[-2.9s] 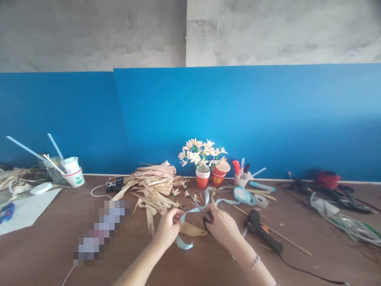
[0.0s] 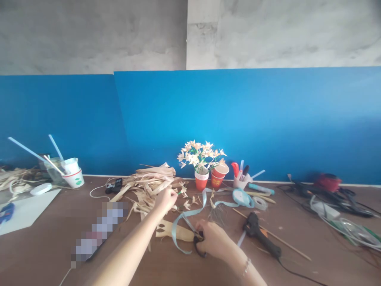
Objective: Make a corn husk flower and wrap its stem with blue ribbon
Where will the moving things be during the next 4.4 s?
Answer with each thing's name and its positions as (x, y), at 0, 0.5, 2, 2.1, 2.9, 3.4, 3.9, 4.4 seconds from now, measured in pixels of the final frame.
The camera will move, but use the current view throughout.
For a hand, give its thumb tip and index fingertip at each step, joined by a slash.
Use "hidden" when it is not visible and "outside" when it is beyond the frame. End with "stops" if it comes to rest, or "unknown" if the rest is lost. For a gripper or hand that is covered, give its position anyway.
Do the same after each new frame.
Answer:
black-handled scissors: (198, 238) (198, 240) (197, 243) (197, 243) (206, 228) (191, 237) (195, 240) (195, 240)
light blue ribbon: (183, 214) (183, 214) (194, 211) (192, 212) (185, 210) (191, 210) (195, 209) (205, 211)
left hand: (176, 194)/(177, 199) (178, 202)/(177, 207) (187, 211)/(193, 203) (182, 210)/(189, 203) (166, 199)/(170, 199) (181, 204)/(185, 203) (188, 207)/(192, 212) (189, 213)/(191, 216)
right hand: (204, 248)/(198, 234) (202, 250)/(197, 234) (195, 222)/(188, 198) (195, 219)/(190, 198) (216, 234)/(208, 219) (200, 239)/(193, 234) (199, 214)/(191, 215) (197, 227)/(188, 212)

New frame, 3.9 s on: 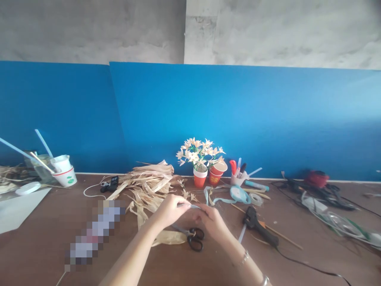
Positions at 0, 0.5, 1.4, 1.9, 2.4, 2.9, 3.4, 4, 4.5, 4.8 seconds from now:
light blue ribbon: (195, 207) (206, 209) (211, 215) (211, 230) (227, 221) stops
left hand: (188, 206)/(192, 210) (188, 211)/(191, 214) (175, 218)/(181, 220) (174, 215)/(180, 220) (187, 199)/(186, 203) (194, 195)/(195, 197) (191, 197)/(192, 199) (192, 199)/(193, 203) stops
right hand: (198, 212)/(191, 213) (197, 225)/(187, 211) (211, 207)/(209, 212) (211, 217)/(208, 220) (213, 225)/(212, 224) (213, 214)/(209, 215) (196, 216)/(198, 217) stops

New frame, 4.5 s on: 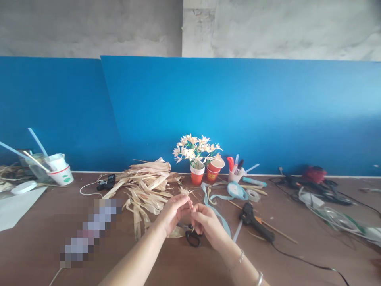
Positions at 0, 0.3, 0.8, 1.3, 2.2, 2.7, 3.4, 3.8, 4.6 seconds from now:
thin wire stem: (192, 208) (191, 208) (191, 208) (192, 208) (192, 208) (192, 208) (196, 201) (197, 204) (195, 199)
left hand: (189, 196)/(190, 201) (189, 197)/(190, 201) (190, 197)/(190, 201) (189, 197)/(190, 200) (190, 198)/(191, 201) (190, 198)/(191, 202) (190, 200)/(189, 201) (195, 206)/(193, 202) (193, 203)/(190, 200)
right hand: (190, 211)/(193, 215) (190, 211)/(194, 215) (191, 211)/(194, 215) (191, 211)/(194, 214) (191, 212)/(194, 215) (191, 213)/(194, 216) (196, 205)/(196, 201) (200, 202)/(201, 204) (196, 211)/(195, 212)

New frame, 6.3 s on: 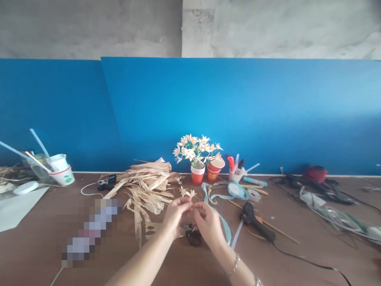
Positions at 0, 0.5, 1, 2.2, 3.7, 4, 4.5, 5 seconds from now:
small corn husk flower: (190, 195) (193, 197) (190, 196) (188, 196) (186, 195) (187, 193) (196, 205) (184, 195)
left hand: (194, 204)/(190, 200) (195, 207)/(192, 201) (194, 200)/(194, 203) (193, 201)/(194, 204) (190, 202)/(190, 206) (189, 199)/(188, 203) (198, 210)/(198, 209) (191, 201)/(191, 203)
right hand: (195, 211)/(192, 210) (197, 212)/(190, 204) (198, 214)/(190, 204) (196, 209)/(191, 207) (194, 213)/(188, 207) (195, 212)/(190, 210) (198, 200)/(199, 208) (197, 203)/(196, 210)

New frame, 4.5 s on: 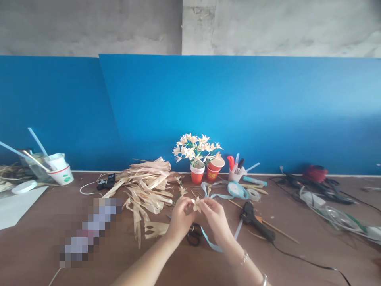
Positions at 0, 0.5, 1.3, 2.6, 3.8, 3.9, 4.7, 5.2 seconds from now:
small corn husk flower: (196, 204) (184, 194) (184, 193) (186, 195) (187, 193) stops
left hand: (197, 210)/(198, 209) (190, 201)/(191, 203) (188, 199)/(188, 202) (192, 200)/(191, 206) (196, 201)/(195, 204) (195, 200)/(196, 201) (192, 199)/(191, 202) (193, 199)/(192, 201)
right hand: (198, 200)/(199, 207) (196, 202)/(196, 210) (192, 206)/(190, 210) (192, 205)/(190, 209) (193, 201)/(192, 209) (195, 200)/(192, 209) (191, 206)/(192, 210) (261, 229)/(260, 220)

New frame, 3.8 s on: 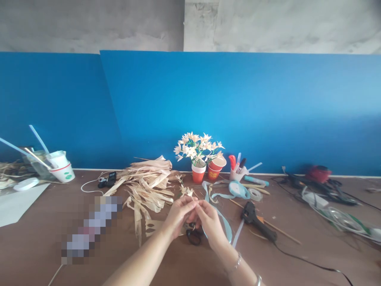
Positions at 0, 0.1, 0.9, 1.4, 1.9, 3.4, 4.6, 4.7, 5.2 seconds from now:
black hot glue gun: (255, 218) (255, 218) (255, 218) (252, 217) (231, 199) (209, 213) (228, 222) (234, 222) (251, 222)
left hand: (197, 201)/(196, 204) (196, 200)/(197, 200) (194, 198)/(193, 201) (194, 198)/(193, 200) (195, 198)/(193, 200) (198, 202)/(197, 204) (192, 198)/(192, 200) (192, 197)/(192, 199) (191, 196)/(190, 199)
right hand: (195, 201)/(193, 209) (196, 200)/(193, 208) (193, 206)/(193, 209) (263, 230)/(262, 221) (221, 202)/(224, 210) (209, 216)/(211, 220) (234, 220)/(232, 220) unknown

